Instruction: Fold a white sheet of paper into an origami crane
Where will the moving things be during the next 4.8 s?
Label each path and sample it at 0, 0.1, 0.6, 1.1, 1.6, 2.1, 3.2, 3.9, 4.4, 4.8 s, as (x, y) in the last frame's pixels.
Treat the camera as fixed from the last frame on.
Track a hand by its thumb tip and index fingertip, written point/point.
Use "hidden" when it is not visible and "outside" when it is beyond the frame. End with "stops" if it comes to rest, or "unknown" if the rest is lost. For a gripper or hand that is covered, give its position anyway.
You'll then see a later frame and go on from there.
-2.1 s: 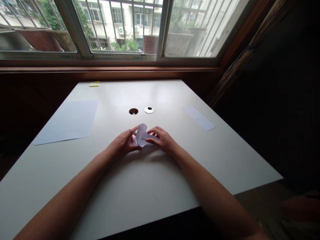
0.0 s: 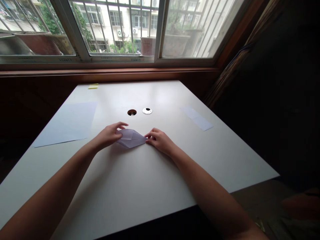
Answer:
folded white origami paper: (131, 139) (131, 140) (131, 143) (132, 142) (132, 143) (134, 143) (135, 142) (144, 140) (151, 147) (149, 148)
left hand: (122, 134)/(128, 127) (123, 137)/(128, 131) (128, 135)/(130, 133) (131, 135)/(132, 133) (133, 133)/(132, 134) (135, 137)/(132, 135) (130, 134)/(129, 136) (137, 133)/(135, 135) (147, 138)/(146, 140) (139, 144)/(142, 135)
right hand: (147, 141)/(144, 139) (147, 141)/(144, 139) (143, 145)/(141, 139) (146, 141)/(145, 141) (148, 140)/(147, 141) (150, 139)/(150, 141) (151, 139)/(151, 140) (157, 138)/(154, 136) (154, 139)/(152, 140) (152, 140)/(151, 141)

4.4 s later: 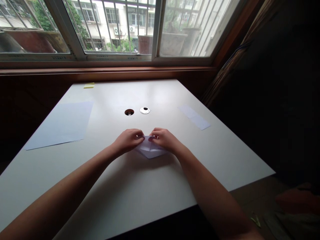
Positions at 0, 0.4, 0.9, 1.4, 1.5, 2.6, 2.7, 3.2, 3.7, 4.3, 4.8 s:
folded white origami paper: (149, 148) (147, 148) (146, 148) (145, 147) (144, 146) (143, 145) (143, 145) (143, 145) (143, 144) (139, 143) (136, 137)
left hand: (145, 138)/(144, 141) (136, 145)/(140, 135) (140, 142)/(143, 132) (140, 135)/(144, 131) (139, 132)/(143, 132) (143, 131)/(143, 132) (142, 130)/(142, 131) (141, 126)/(141, 125) (138, 125)/(136, 122) (133, 121)/(133, 120) (127, 120)/(125, 124)
right hand: (152, 139)/(150, 141) (150, 140)/(149, 142) (150, 139)/(151, 142) (148, 137)/(150, 138) (147, 136)/(148, 135) (148, 136)/(150, 139) (148, 137)/(149, 139) (149, 136)/(148, 137) (145, 137)/(144, 133) (144, 136)/(141, 133) (141, 147)/(139, 127)

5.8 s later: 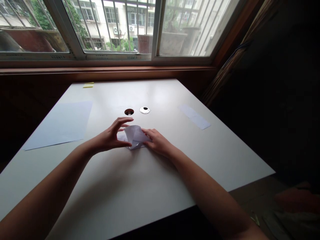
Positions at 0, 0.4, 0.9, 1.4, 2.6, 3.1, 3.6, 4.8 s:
left hand: (130, 145)/(133, 120) (126, 142)/(126, 141) (124, 144)/(125, 143) (123, 141)/(122, 142) (135, 149)/(138, 145) (132, 142)/(130, 145) (127, 137)/(123, 141) (124, 137)/(125, 138)
right hand: (144, 143)/(140, 129) (144, 141)/(140, 129) (144, 143)/(141, 140) (145, 142)/(144, 142) stops

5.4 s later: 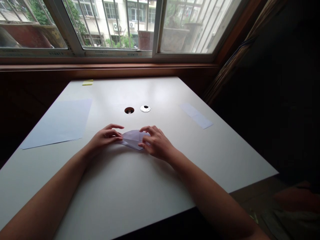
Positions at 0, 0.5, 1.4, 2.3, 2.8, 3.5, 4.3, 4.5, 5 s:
folded white origami paper: (133, 139) (133, 139) (133, 140) (134, 141) (134, 142) (133, 143) (135, 143) (137, 144) (137, 145)
left hand: (122, 138)/(122, 139) (121, 138)/(121, 140) (124, 136)/(120, 135) (123, 138)/(119, 139) (119, 140)/(115, 141) (114, 142)/(111, 143) (133, 136)/(135, 134) (133, 138)/(134, 137) (133, 141)/(129, 137)
right hand: (140, 145)/(143, 145) (140, 146)/(144, 146) (139, 144)/(137, 132) (144, 139)/(140, 133) (148, 137)/(145, 137) (148, 138)/(149, 141) (150, 135)/(148, 137) (150, 136)/(148, 137) (147, 136)/(147, 136)

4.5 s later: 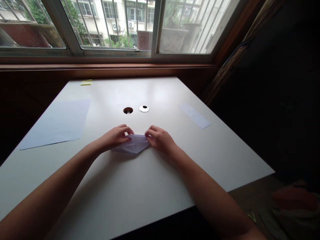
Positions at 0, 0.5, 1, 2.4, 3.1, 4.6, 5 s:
folded white origami paper: (135, 144) (136, 145) (135, 141) (137, 138) (137, 138) (136, 131) (136, 131)
left hand: (131, 139)/(133, 137) (131, 141)/(128, 137) (133, 138)/(129, 139) (134, 134)/(136, 125) (137, 132)/(136, 131) (126, 127)/(124, 125) (127, 125)/(127, 120)

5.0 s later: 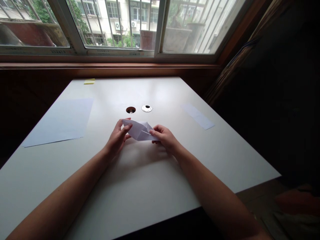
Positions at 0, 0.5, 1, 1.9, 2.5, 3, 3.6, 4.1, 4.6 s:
folded white origami paper: (140, 131) (138, 133) (142, 144) (137, 147) (137, 148) stops
left hand: (131, 124)/(131, 120) (128, 125)/(130, 123) (134, 128)/(136, 132) (133, 126)/(134, 128) (134, 127)/(132, 123) (130, 123)/(132, 124) (128, 124)/(132, 126) (132, 132)/(132, 126) (132, 129)/(130, 124)
right hand: (150, 131)/(153, 133) (147, 134)/(149, 135) (146, 137)/(142, 130) (143, 143)/(138, 132) (142, 141)/(140, 134) (140, 144)/(139, 139) (140, 145)/(142, 138) (141, 143)/(143, 137) (142, 140)/(137, 136)

